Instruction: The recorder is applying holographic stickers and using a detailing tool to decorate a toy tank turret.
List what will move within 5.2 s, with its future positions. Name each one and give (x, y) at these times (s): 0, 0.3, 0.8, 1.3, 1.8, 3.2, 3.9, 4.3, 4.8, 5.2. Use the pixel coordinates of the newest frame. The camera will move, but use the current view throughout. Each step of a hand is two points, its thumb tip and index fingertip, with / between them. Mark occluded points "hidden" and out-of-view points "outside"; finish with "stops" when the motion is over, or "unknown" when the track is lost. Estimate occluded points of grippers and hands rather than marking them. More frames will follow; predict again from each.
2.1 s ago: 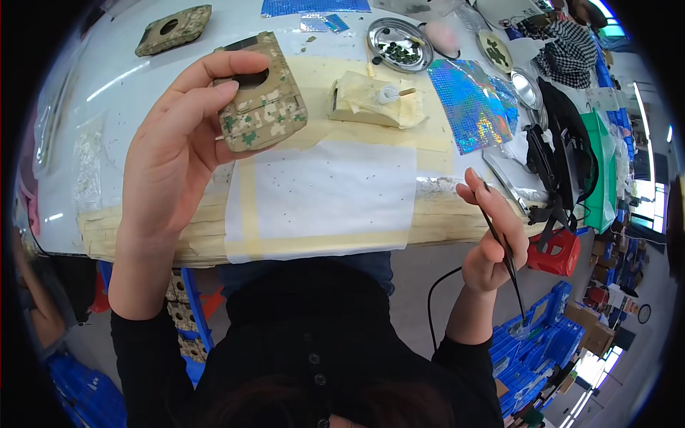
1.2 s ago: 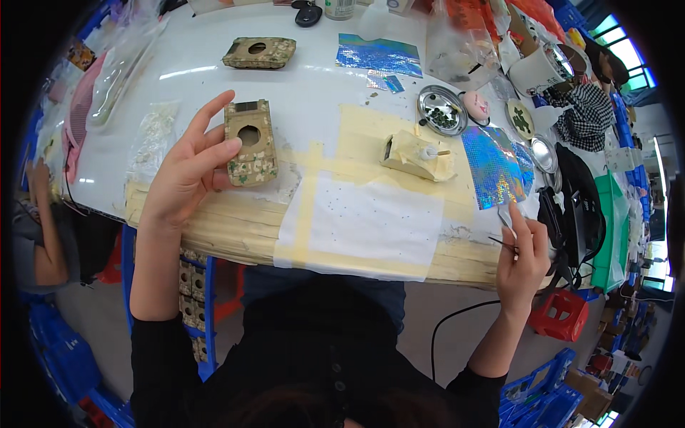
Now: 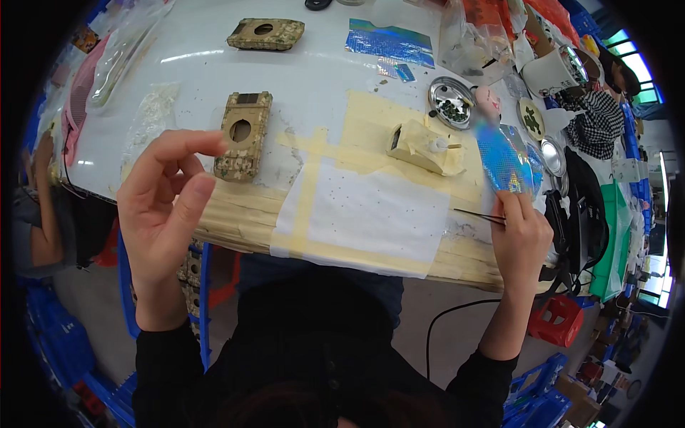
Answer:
black tweezers: (488, 217) (468, 280) (521, 330) (524, 260) (507, 238) (531, 215) (523, 216) (519, 214) (519, 209) (520, 206)
large holographic sticker sheet: (503, 160) (484, 206) (460, 220) (457, 217) (454, 217) (458, 221) (451, 246) (431, 253) (429, 248) (442, 255)
left hand: (208, 182)/(210, 135) (345, 319)/(349, 303) (420, 296)/(430, 279) (423, 295)/(427, 275) (422, 294)/(426, 274) (427, 285)/(441, 272) (414, 297)/(416, 297) (385, 295)/(383, 296) (404, 281)/(420, 263) (417, 280)/(435, 270)
right hand: (502, 210)/(503, 200) (487, 261)/(488, 252) (499, 316)/(496, 279) (512, 233)/(513, 224) (490, 220)/(501, 202) (515, 198)/(510, 202) (528, 222)/(533, 211) (515, 233)/(519, 219) stops

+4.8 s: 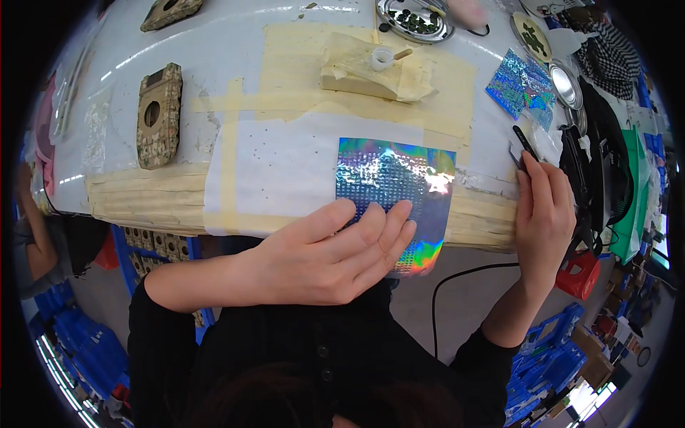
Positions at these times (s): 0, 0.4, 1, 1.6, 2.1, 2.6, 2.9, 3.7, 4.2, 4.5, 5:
black tweezers: (528, 146) (529, 142) (536, 157) stops
large holographic sticker sheet: (395, 205) (413, 214) (419, 211) (420, 209) (421, 210) (421, 209) (421, 210) (420, 210) (420, 210) (419, 210) (428, 202)
silver utility knife: (516, 158) (516, 158) (507, 189) hidden hidden hidden hidden hidden hidden hidden (493, 205)
left hand: (375, 246)/(394, 222) (392, 244)/(416, 230) (410, 236)/(425, 233) (413, 238)/(421, 235) (410, 236)/(422, 235) (410, 234)/(422, 236) (410, 234)/(421, 236) (408, 230)/(422, 234) (405, 231)/(420, 235) (405, 230)/(420, 234) (422, 226)/(443, 212)
right hand: (527, 173)/(530, 155) (532, 176)/(530, 153) (507, 193)/(502, 167) (465, 210)/(461, 176) (465, 212)/(460, 174) (464, 212)/(458, 175) (466, 211)/(459, 175) (474, 206)/(459, 173) (470, 211)/(463, 178) (472, 210)/(458, 175) (473, 201)/(480, 186)

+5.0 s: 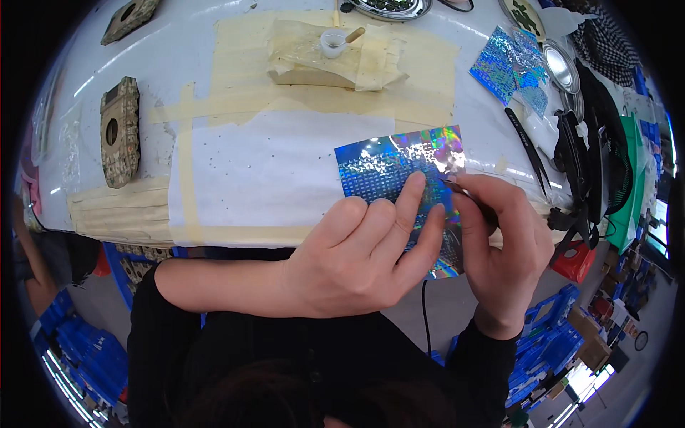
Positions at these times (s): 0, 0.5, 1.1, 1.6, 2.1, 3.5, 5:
large holographic sticker sheet: (405, 199) (416, 208) (433, 195) (434, 195) (436, 195) stops
silver utility knife: (478, 203) (495, 216) hidden hidden hidden hidden (507, 167)
left hand: (399, 226)/(422, 210) (386, 252)/(412, 233) (397, 233)/(410, 223) (399, 229)/(407, 226) (399, 228)/(407, 227) (397, 222)/(404, 228) (402, 225)/(398, 236)
right hand: (455, 198)/(462, 183) (478, 199)/(483, 186) (463, 205)/(466, 179) (461, 209)/(462, 174) (462, 212)/(461, 174) (460, 217)/(461, 173) (466, 198)/(460, 170)

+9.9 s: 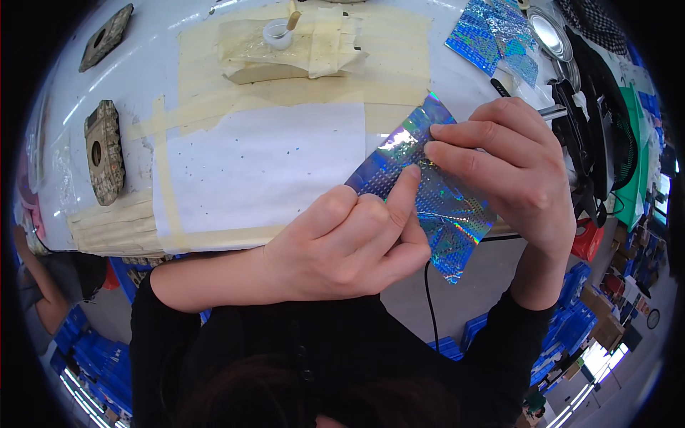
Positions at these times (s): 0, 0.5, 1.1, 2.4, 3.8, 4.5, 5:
silver utility knife: (499, 133) (530, 181) (490, 214) hidden hidden (502, 177) (506, 169)
left hand: (384, 214)/(386, 224) (381, 221)/(397, 211) (413, 243)/(423, 221) (393, 219)/(403, 220) (392, 217)/(398, 223) stops
right hand: (458, 172)/(443, 149) (500, 165)/(508, 154) (464, 190)/(468, 175) (453, 204)/(450, 169) (459, 206)/(449, 171) (461, 201)/(455, 173) (462, 191)/(453, 171)

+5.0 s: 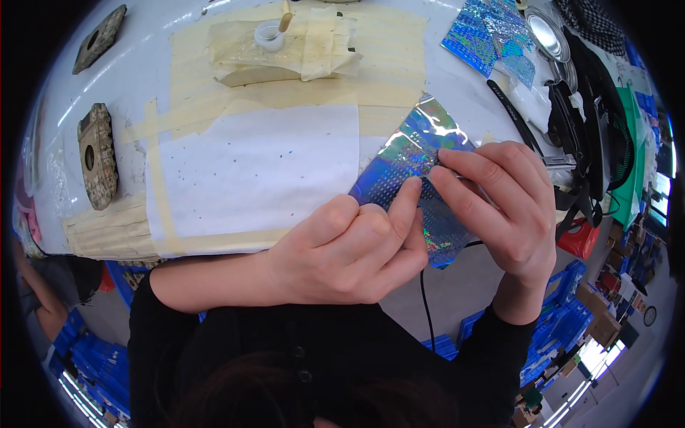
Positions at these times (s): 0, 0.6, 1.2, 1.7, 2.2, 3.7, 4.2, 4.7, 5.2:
silver utility knife: (501, 171) (500, 167) (501, 145) (502, 146) (476, 216) (482, 217) (482, 217) hidden hidden
right hand: (456, 192)/(447, 174) (458, 190)/(449, 176) (462, 184)/(445, 168) (465, 186)/(449, 163) (453, 194)/(458, 172) (448, 209)/(447, 171) (448, 212)/(448, 171) (451, 202)/(451, 173) (482, 189)/(485, 169)

